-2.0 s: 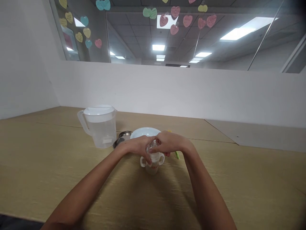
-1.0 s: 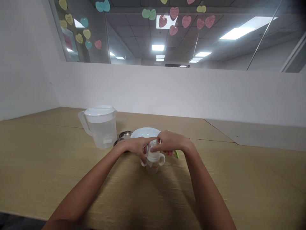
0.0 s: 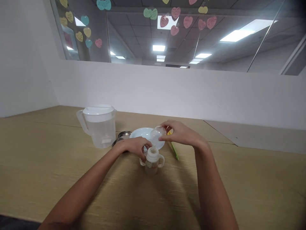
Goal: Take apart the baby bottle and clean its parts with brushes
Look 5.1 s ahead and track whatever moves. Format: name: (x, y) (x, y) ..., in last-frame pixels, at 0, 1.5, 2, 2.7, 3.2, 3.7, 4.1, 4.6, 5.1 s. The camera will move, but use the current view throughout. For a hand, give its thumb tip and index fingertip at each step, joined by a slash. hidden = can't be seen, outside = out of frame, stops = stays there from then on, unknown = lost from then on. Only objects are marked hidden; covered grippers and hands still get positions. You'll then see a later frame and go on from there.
clear bottle cap: (158, 134) (155, 140) stops
left hand: (145, 162)/(149, 155) (144, 163)/(148, 156) (144, 163)/(148, 156) (144, 162)/(149, 156) (144, 162)/(148, 156) (145, 163)/(146, 156) (147, 168)/(151, 157) stops
right hand: (160, 139)/(159, 132) (152, 142)/(154, 138) (151, 144)/(153, 140) (150, 145)/(152, 139) (154, 135)/(156, 135) (148, 145)/(158, 151) (151, 161)/(154, 153) (157, 163)/(151, 151) (156, 150)/(155, 151)

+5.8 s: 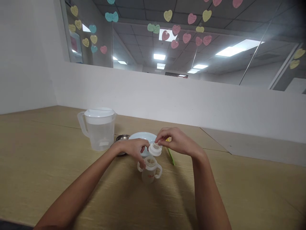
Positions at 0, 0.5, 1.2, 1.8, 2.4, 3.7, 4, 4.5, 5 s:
white bottle collar ring: (155, 150) (157, 136) (168, 129) (162, 132) (152, 134) (146, 135) (142, 135) (139, 136) (139, 144)
clear silicone nipple: (156, 146) (160, 134) (170, 126) (164, 129) (154, 131) (150, 135) (161, 134) (158, 133) (155, 142)
thin weighted bottle straw: (151, 160) (148, 141) (146, 142) (151, 142) hidden hidden hidden hidden hidden
left hand: (146, 169)/(150, 154) (155, 143)/(155, 142) (144, 143)/(143, 142) (146, 150)/(146, 147) (158, 137)/(157, 127) (150, 146)/(156, 130) (143, 145)/(150, 128) (143, 141)/(143, 134) (142, 147)/(142, 142)
right hand: (160, 143)/(156, 145) (164, 132)/(162, 131) (175, 124)/(172, 123) (167, 126)/(165, 125) (154, 127)/(155, 124) (151, 130)/(155, 141) (161, 129)/(166, 139) (157, 134)/(160, 136) (156, 144)/(154, 141)

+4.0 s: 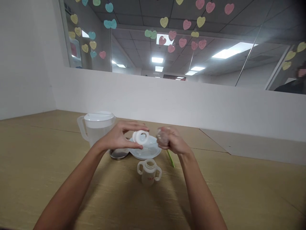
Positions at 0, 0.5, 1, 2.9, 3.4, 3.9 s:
white bottle collar ring: (141, 137) (138, 139) (138, 147) (136, 151) stops
clear silicone nipple: (160, 137) (157, 136) (155, 145) hidden hidden hidden
clear plastic pitcher with white lid: (99, 129) (99, 129) (99, 129) (99, 129) (98, 134) (106, 119)
left hand: (142, 148)/(149, 131) (142, 143)/(143, 137) (141, 150)/(141, 145) (75, 117)/(78, 119) (78, 123)/(84, 129) (87, 104)/(92, 108)
right hand: (159, 132)/(164, 141) (156, 136)/(159, 138) (155, 146)/(154, 144) (164, 128)/(162, 127) (165, 125)/(163, 125) (163, 130)/(164, 138)

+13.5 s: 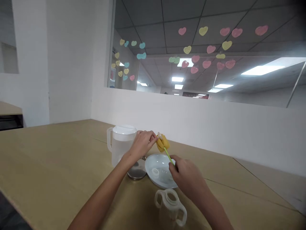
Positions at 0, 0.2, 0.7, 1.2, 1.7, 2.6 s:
thin weighted bottle straw: (155, 138) (153, 144) (153, 146) (152, 144) (156, 142) (136, 167)
yellow sponge brush with green handle: (168, 155) (167, 154) (169, 155) (169, 157) (172, 157) (177, 157)
left hand: (158, 138)/(156, 141) (157, 139)/(155, 142) (158, 143)/(155, 147) (155, 140)/(152, 145) (161, 142)/(159, 147) (141, 159)/(141, 160)
right hand: (173, 164)/(170, 166) (171, 164)/(167, 164) (174, 164)/(171, 165) (174, 166)/(170, 165) (177, 165)/(175, 167) (182, 164)/(180, 165)

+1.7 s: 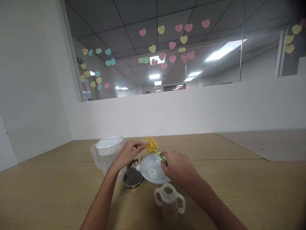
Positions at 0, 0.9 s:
thin weighted bottle straw: (142, 146) (133, 175)
left hand: (145, 144)/(146, 149) (136, 165)/(136, 167)

